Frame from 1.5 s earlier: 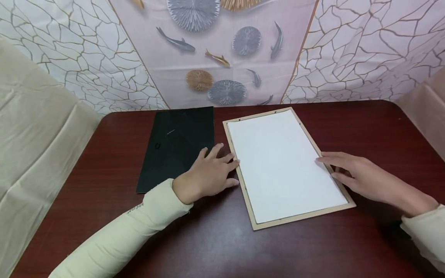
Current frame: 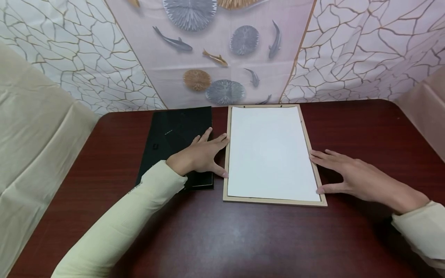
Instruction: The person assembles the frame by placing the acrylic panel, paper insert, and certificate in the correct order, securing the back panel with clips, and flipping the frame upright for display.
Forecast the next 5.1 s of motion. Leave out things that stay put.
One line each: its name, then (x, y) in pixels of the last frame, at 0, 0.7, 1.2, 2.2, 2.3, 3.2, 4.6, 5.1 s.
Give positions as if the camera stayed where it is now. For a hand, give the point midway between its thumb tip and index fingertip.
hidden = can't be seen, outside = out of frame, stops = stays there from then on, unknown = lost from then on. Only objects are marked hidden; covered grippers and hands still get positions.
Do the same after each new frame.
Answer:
black back panel with stand: (177, 143) (177, 143) (177, 143) (181, 148) (182, 148) (188, 152) (190, 149) (184, 149)
left hand: (234, 156) (196, 165) (171, 173) (166, 168) (168, 168) (169, 167) (161, 160) (154, 162)

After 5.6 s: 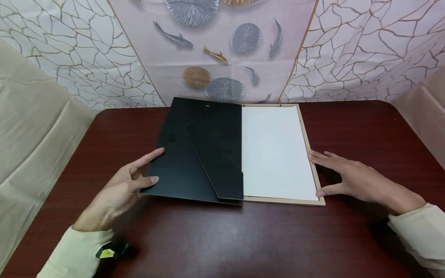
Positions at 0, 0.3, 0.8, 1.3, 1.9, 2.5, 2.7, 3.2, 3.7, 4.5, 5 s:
light wooden picture frame: (268, 151) (268, 151) (268, 151) (268, 151) (268, 151) (268, 151) (268, 151) (268, 151) (269, 150) (256, 161) (256, 160)
black back panel with stand: (200, 148) (226, 150) (258, 149) (272, 144) (271, 145) (270, 148) (270, 148) (269, 149) (269, 149) (257, 159) (256, 159)
left hand: (166, 162) (194, 163) (226, 160) (242, 156) (242, 158) (246, 173) (244, 176) (243, 180) (237, 178) (224, 191) (219, 188)
right hand: (315, 174) (315, 174) (316, 173) (321, 175) (321, 174) (322, 174) (322, 175) (321, 174) (321, 174) (305, 174) (294, 137)

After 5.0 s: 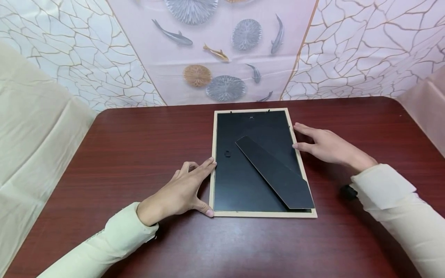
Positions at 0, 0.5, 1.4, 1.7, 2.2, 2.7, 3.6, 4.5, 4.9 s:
right hand: (297, 135) (292, 133) (295, 135) (294, 133) (284, 117) (277, 113) (276, 117) (243, 112) (239, 115)

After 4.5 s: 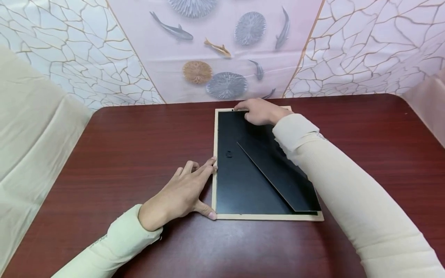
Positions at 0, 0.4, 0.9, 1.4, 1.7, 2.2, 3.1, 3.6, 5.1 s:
left hand: (222, 193) (223, 191) (222, 186) (222, 193) (222, 193) (221, 195) (223, 187) (224, 183) (220, 174)
right hand: (245, 111) (241, 113) (243, 115) (243, 115) (232, 123) (226, 128) (234, 131) (234, 141) (312, 182)

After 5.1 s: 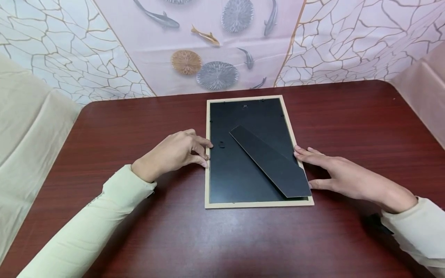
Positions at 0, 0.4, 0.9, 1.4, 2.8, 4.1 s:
left hand: (212, 166) (213, 165) (214, 167) (221, 166) (236, 175) (225, 188)
right hand: (303, 170) (303, 171) (303, 170) (303, 170) (303, 170) (267, 105)

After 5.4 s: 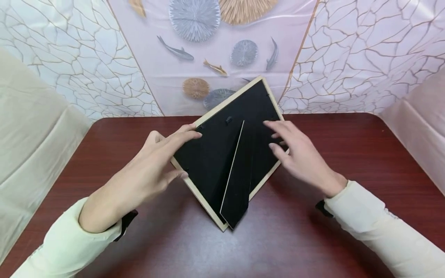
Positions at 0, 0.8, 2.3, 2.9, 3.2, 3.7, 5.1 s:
light wooden picture frame: (231, 151) (235, 133) (240, 124) (238, 124) (237, 127) (236, 134) (242, 144)
black back panel with stand: (231, 151) (235, 135) (240, 128) (238, 127) (237, 130) (234, 139) hidden
left hand: (196, 155) (191, 139) (187, 142) (191, 128) (183, 118) (194, 111) (215, 163)
right hand: (271, 133) (236, 161) (277, 136) (314, 108) (314, 124) (295, 168) (252, 106)

